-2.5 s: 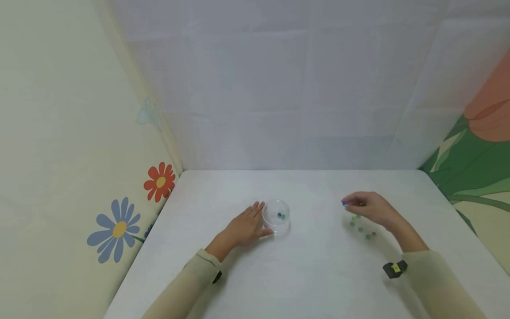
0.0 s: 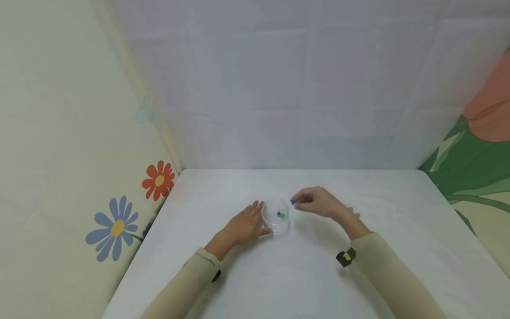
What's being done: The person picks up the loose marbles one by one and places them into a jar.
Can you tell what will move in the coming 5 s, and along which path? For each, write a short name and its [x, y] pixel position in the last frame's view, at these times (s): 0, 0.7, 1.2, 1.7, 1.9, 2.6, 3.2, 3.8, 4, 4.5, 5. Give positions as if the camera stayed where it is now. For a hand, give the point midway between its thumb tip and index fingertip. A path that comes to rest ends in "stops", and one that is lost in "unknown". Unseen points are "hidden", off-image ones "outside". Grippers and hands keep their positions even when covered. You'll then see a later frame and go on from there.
blue glass marble: [294, 202] [283, 205] hidden hidden hidden hidden hidden hidden hidden hidden hidden
right hand: [285, 204] [275, 207] [275, 210] [292, 209] [302, 205] [337, 198] [347, 204] [351, 214] stops

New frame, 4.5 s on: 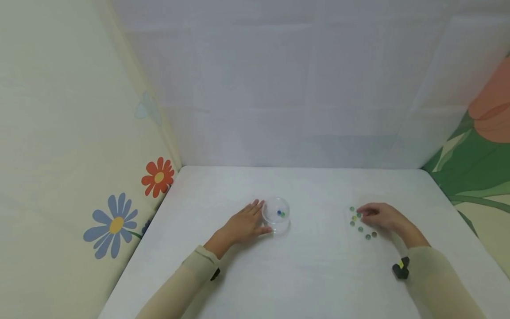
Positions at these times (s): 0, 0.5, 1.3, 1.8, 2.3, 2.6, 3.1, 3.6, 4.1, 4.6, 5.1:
green glass marble: [359, 214] [359, 214] [362, 212] [356, 205] [349, 201] [344, 201] [333, 200] [323, 201] [314, 200] [304, 201] [296, 202]
right hand: [353, 216] [352, 217] [354, 213] [346, 205] [339, 202] [334, 202] [323, 201] [314, 202] [305, 203] [296, 203] [288, 204]

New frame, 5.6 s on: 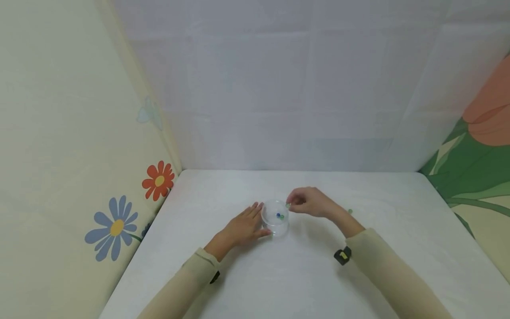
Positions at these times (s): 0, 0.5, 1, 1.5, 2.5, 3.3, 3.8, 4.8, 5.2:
green glass marble: [288, 206] [284, 207] [283, 220] [282, 233] stops
red-swirled glass marble: [372, 235] [372, 235] [372, 235] [372, 235] [372, 235] [372, 235] [372, 235] [373, 233] [367, 225]
right hand: [281, 207] [276, 210] [274, 210] [289, 207] [344, 213] [364, 233] [363, 236] [365, 234] [358, 225]

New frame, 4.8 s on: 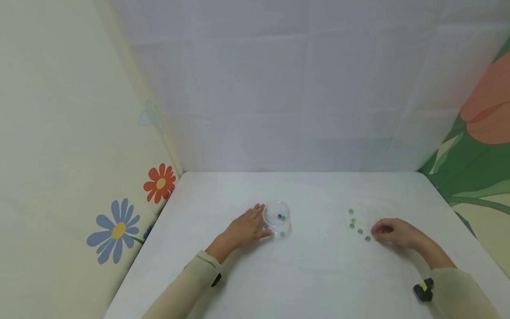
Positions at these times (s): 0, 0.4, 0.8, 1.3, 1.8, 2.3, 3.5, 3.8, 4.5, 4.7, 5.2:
red-swirled glass marble: [374, 233] [367, 224] [360, 216] [348, 211] [337, 209] [326, 207] [304, 206] [298, 206] [288, 208] [286, 209] [272, 217]
right hand: [366, 234] [358, 225] [350, 216] [338, 212] [328, 210] [317, 209] [295, 208] [290, 208] [280, 210] stops

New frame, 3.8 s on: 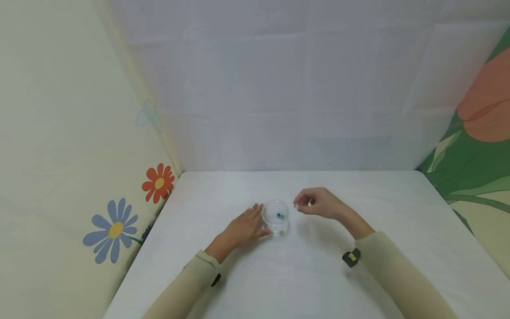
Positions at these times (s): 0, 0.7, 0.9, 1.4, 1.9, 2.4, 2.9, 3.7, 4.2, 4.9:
red-swirled glass marble: [296, 206] [286, 207] [285, 208] [270, 215] stops
right hand: [288, 207] [279, 209] [277, 209] [279, 208] [295, 205] [319, 200] [334, 199] [340, 205] [342, 208] [342, 210]

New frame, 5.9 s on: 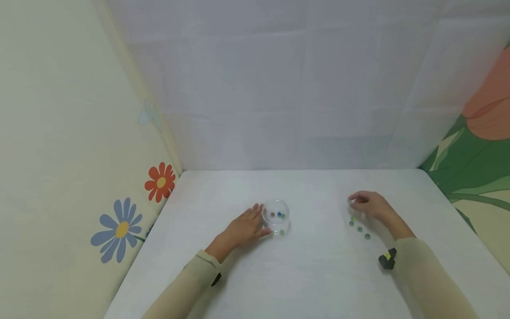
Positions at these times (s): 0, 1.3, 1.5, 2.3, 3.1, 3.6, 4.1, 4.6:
teal-green glass marble: [351, 202] [327, 197] [323, 197] [307, 200] [297, 201] [291, 203] [284, 205] [282, 208]
right hand: [342, 201] [319, 199] [315, 200] [299, 202] [290, 204] [283, 205] [276, 207] [275, 208]

